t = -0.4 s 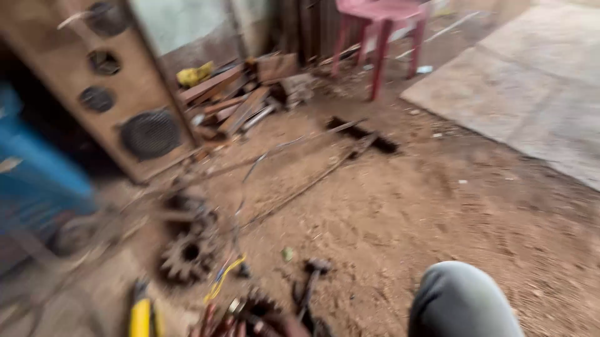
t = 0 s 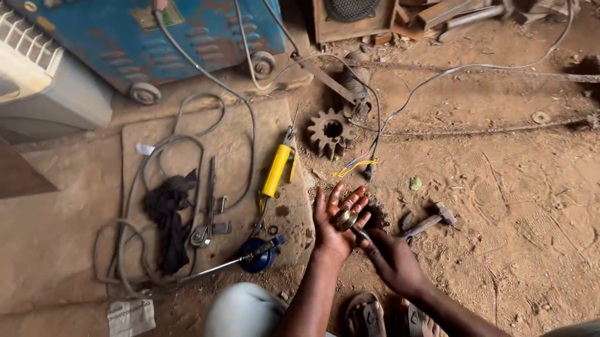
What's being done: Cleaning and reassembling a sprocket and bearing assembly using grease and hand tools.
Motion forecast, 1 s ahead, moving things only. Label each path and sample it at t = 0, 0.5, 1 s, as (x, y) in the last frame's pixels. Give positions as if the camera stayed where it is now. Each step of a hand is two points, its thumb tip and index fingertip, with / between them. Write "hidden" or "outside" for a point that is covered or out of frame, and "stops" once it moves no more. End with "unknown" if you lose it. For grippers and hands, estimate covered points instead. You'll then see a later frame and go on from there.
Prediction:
small metal bearing: (345, 220) (309, 205) (267, 188)
metal pliers: (366, 238) (371, 232) (375, 228)
left hand: (316, 189)/(346, 184) (318, 183)/(317, 184) (263, 173)/(260, 166)
right hand: (364, 246)/(365, 235) (369, 241)/(371, 242) (379, 232)/(379, 230)

